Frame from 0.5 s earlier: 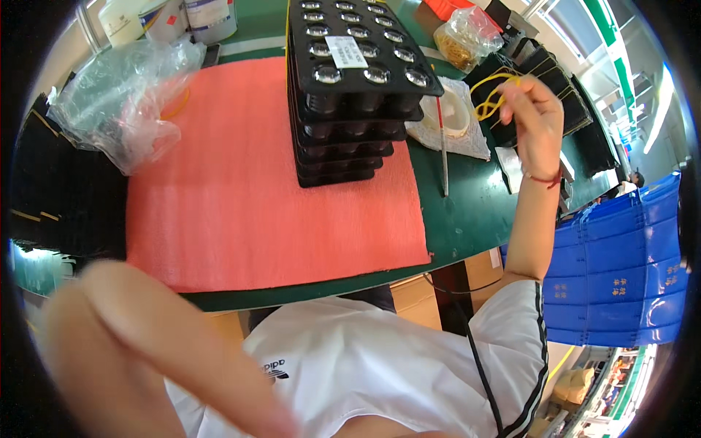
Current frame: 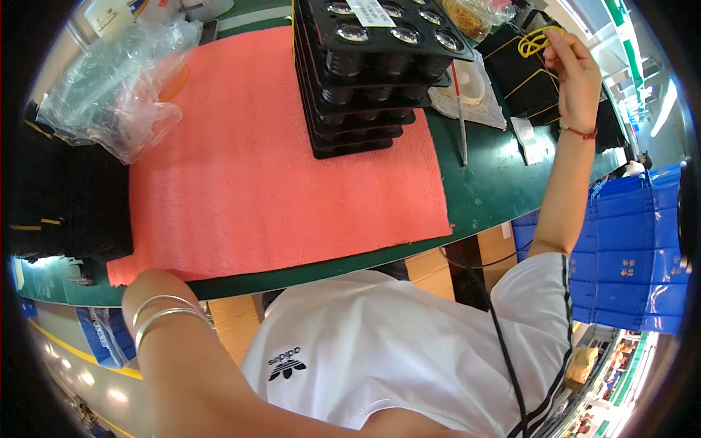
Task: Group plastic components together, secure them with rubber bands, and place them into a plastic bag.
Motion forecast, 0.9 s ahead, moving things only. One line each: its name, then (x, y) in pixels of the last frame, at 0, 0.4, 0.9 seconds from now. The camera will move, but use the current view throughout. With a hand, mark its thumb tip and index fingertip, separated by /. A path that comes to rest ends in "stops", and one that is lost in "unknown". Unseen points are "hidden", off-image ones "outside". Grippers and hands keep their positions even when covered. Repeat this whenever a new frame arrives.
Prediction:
yellow rubber bands: (535, 42) outside hidden
right hand: (556, 37)/(547, 36) outside outside

